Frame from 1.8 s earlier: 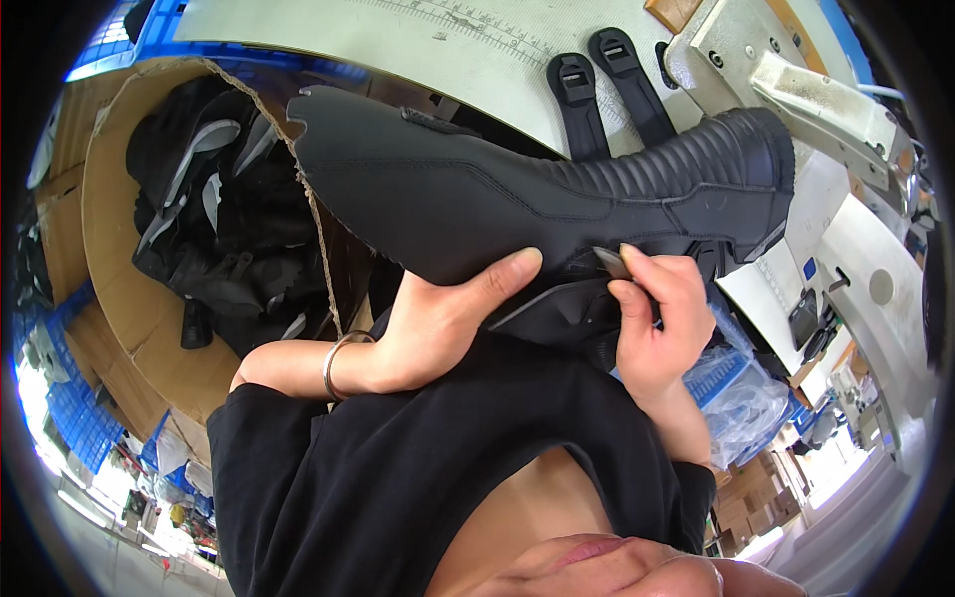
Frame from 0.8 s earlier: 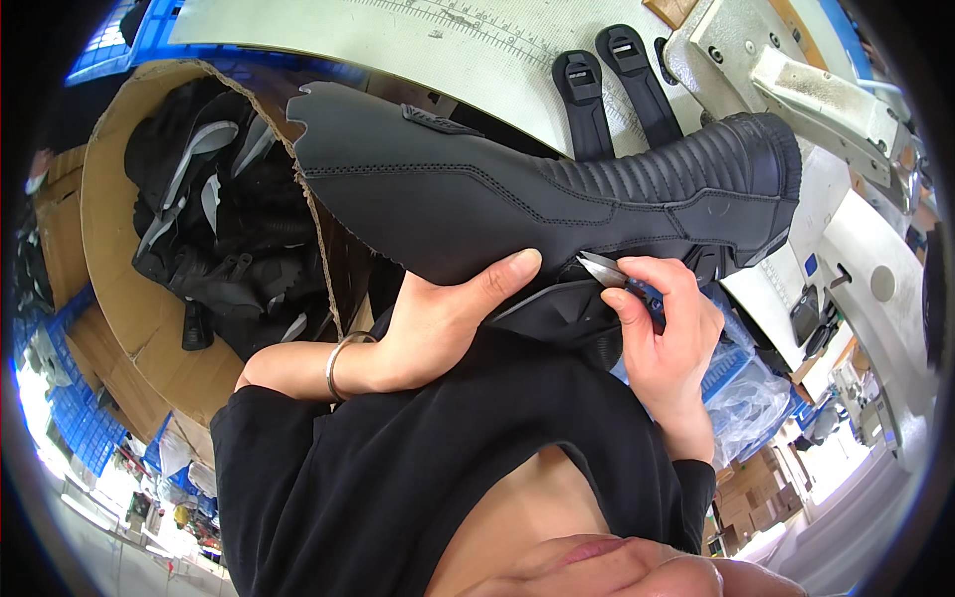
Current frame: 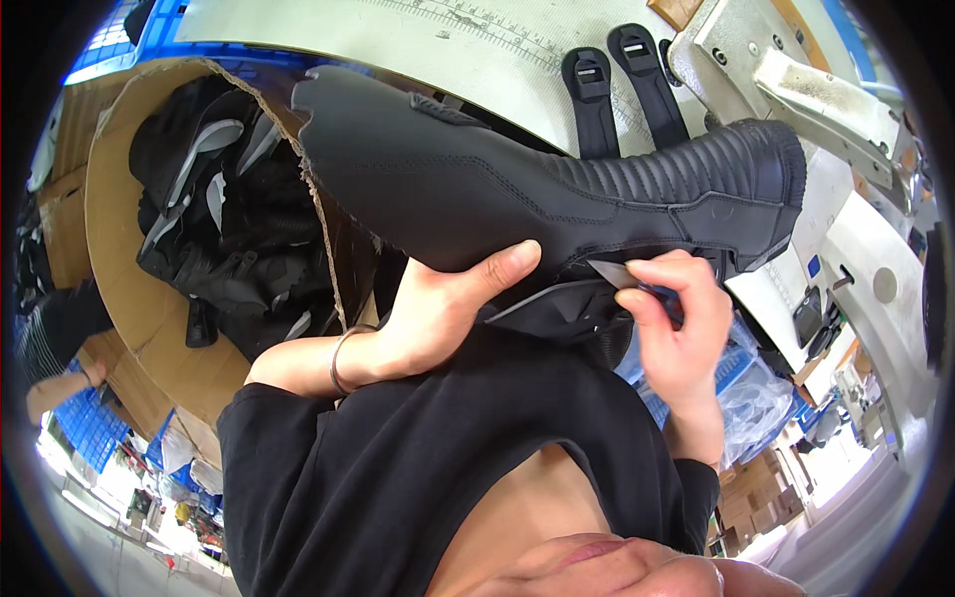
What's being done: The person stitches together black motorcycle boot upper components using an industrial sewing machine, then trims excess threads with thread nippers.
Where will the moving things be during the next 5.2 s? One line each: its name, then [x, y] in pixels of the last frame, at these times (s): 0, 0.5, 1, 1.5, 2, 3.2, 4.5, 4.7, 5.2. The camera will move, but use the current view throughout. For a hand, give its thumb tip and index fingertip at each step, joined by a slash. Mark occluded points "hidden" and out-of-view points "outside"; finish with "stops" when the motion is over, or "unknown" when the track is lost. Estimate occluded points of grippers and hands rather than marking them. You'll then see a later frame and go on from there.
black motorcycle boot upper: [555, 206] [548, 194] stops
blue-handled thread nippers: [639, 285] [645, 231] [629, 220] [617, 219] [629, 199] [700, 200] [636, 202] [641, 191] [622, 216]
left hand: [528, 245]/[528, 222] [520, 217]/[528, 183] [527, 209]/[535, 179] [522, 204]/[536, 181] [531, 212]/[536, 185] [521, 207]/[529, 179] stops
right hand: [614, 295]/[645, 263] [644, 254]/[640, 203] [630, 244]/[626, 205] [626, 245]/[610, 205] [612, 235]/[606, 174] [662, 193]/[652, 163] [632, 213]/[637, 184] [636, 206]/[641, 172] [627, 235]/[630, 204]

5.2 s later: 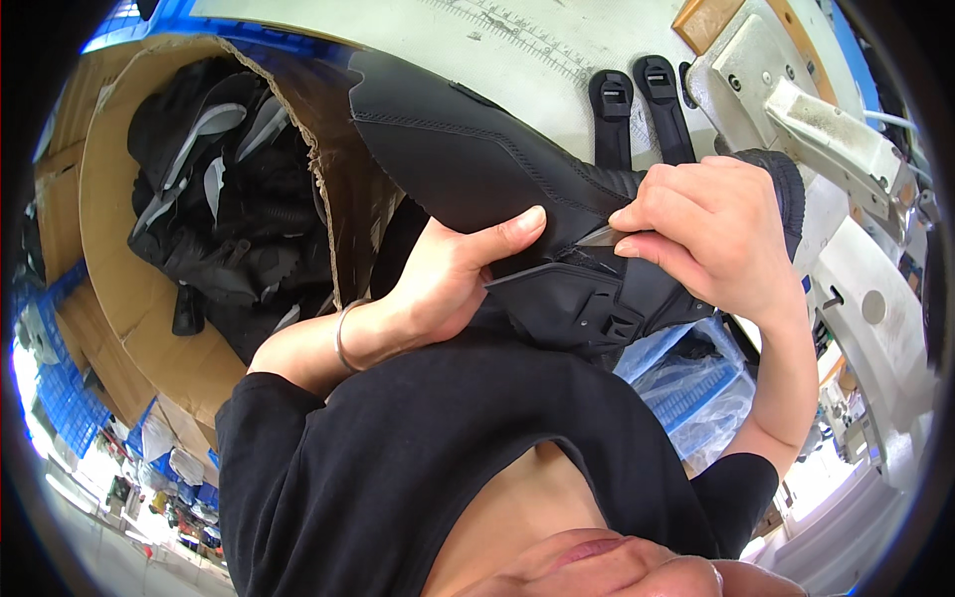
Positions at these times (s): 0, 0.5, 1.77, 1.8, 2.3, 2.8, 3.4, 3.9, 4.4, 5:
black motorcycle boot upper: [558, 200] [559, 198] [576, 206] [577, 207] [586, 216] [581, 218] hidden hidden [579, 215] [579, 213]
blue-handled thread nippers: [634, 230] [645, 236] [632, 288] [631, 288] [687, 312] [668, 252] [654, 244] [663, 236] [649, 246] [649, 265]
left hand: [541, 216]/[544, 186] [543, 223]/[548, 194] [553, 246]/[555, 227] [553, 246]/[555, 228] [562, 251]/[563, 232] [553, 236]/[557, 208] unknown
right hand: [637, 248]/[643, 218] [644, 256]/[659, 228] [613, 291]/[641, 258] [613, 290]/[641, 259] [646, 313]/[693, 276] [664, 283]/[659, 227] [651, 266]/[662, 229] [655, 262]/[666, 214] [647, 268]/[660, 231] [650, 288]/[663, 250]

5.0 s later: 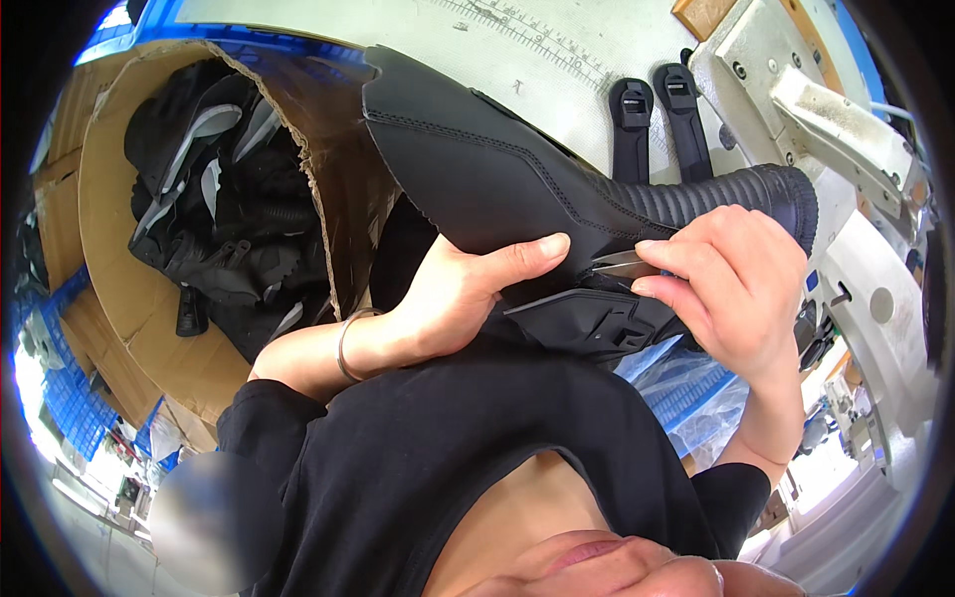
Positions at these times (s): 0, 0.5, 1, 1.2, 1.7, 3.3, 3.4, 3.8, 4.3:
right hand: [652, 288]/[665, 249] [646, 294]/[652, 265] [627, 288]/[650, 263] [625, 290]/[650, 261] [627, 299]/[644, 263] [640, 292]/[645, 250] [639, 292]/[644, 250] [636, 294]/[644, 253] [643, 285]/[644, 264]

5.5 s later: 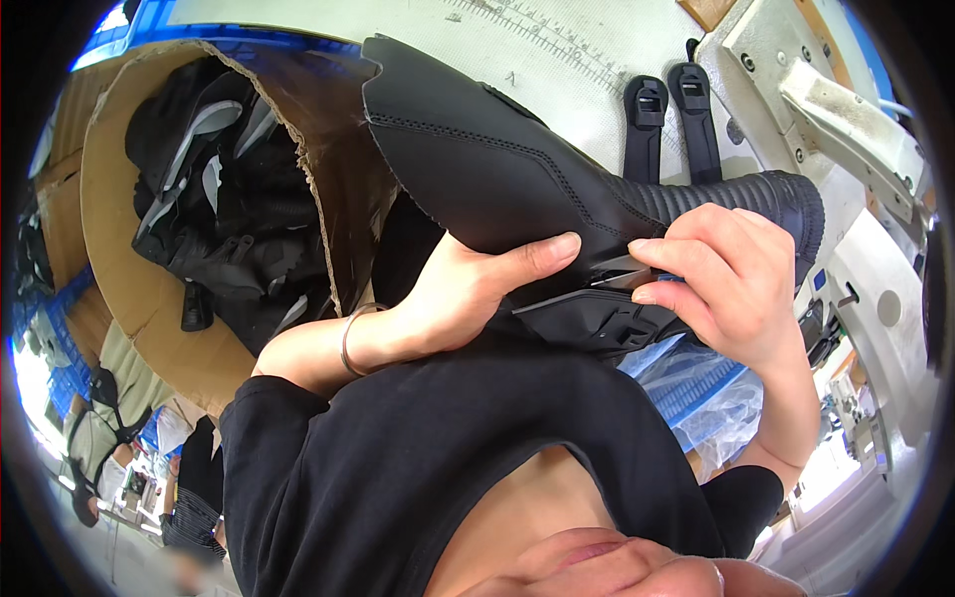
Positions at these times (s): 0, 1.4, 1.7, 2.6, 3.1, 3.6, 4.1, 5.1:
blue-handled thread nippers: [652, 270] [651, 261] [648, 261] [660, 265] [642, 285] [650, 266] [679, 252] [730, 259]
right hand: [646, 296]/[653, 247] [653, 286]/[660, 250] [649, 281]/[659, 250] [656, 290]/[663, 250] [645, 294]/[649, 269] [648, 290]/[653, 258] [664, 267]/[670, 232] [687, 253]/[708, 229]

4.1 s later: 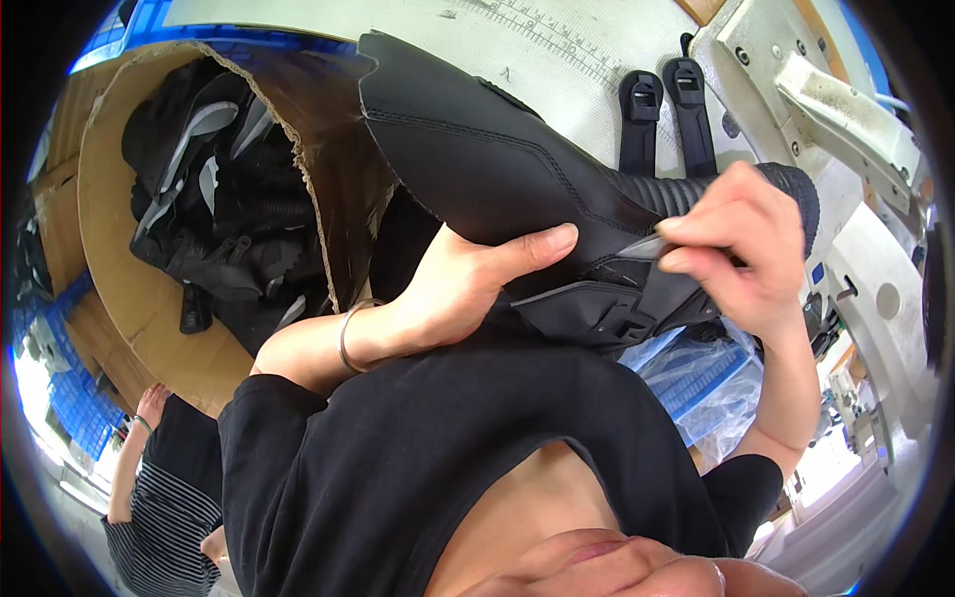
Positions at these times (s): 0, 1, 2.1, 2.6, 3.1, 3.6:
blue-handled thread nippers: [675, 245] [726, 251] [644, 253] [678, 250] [671, 248] [762, 257]
left hand: [566, 235]/[571, 203] [565, 232]/[567, 204] [567, 233]/[571, 201] [567, 232]/[569, 199] [558, 230]/[565, 193] [534, 230]/[536, 195]
right hand: [660, 260]/[666, 225] [683, 246]/[704, 221] [645, 270]/[660, 235] [671, 274]/[692, 234] [666, 270]/[688, 234] [727, 278]/[768, 235]

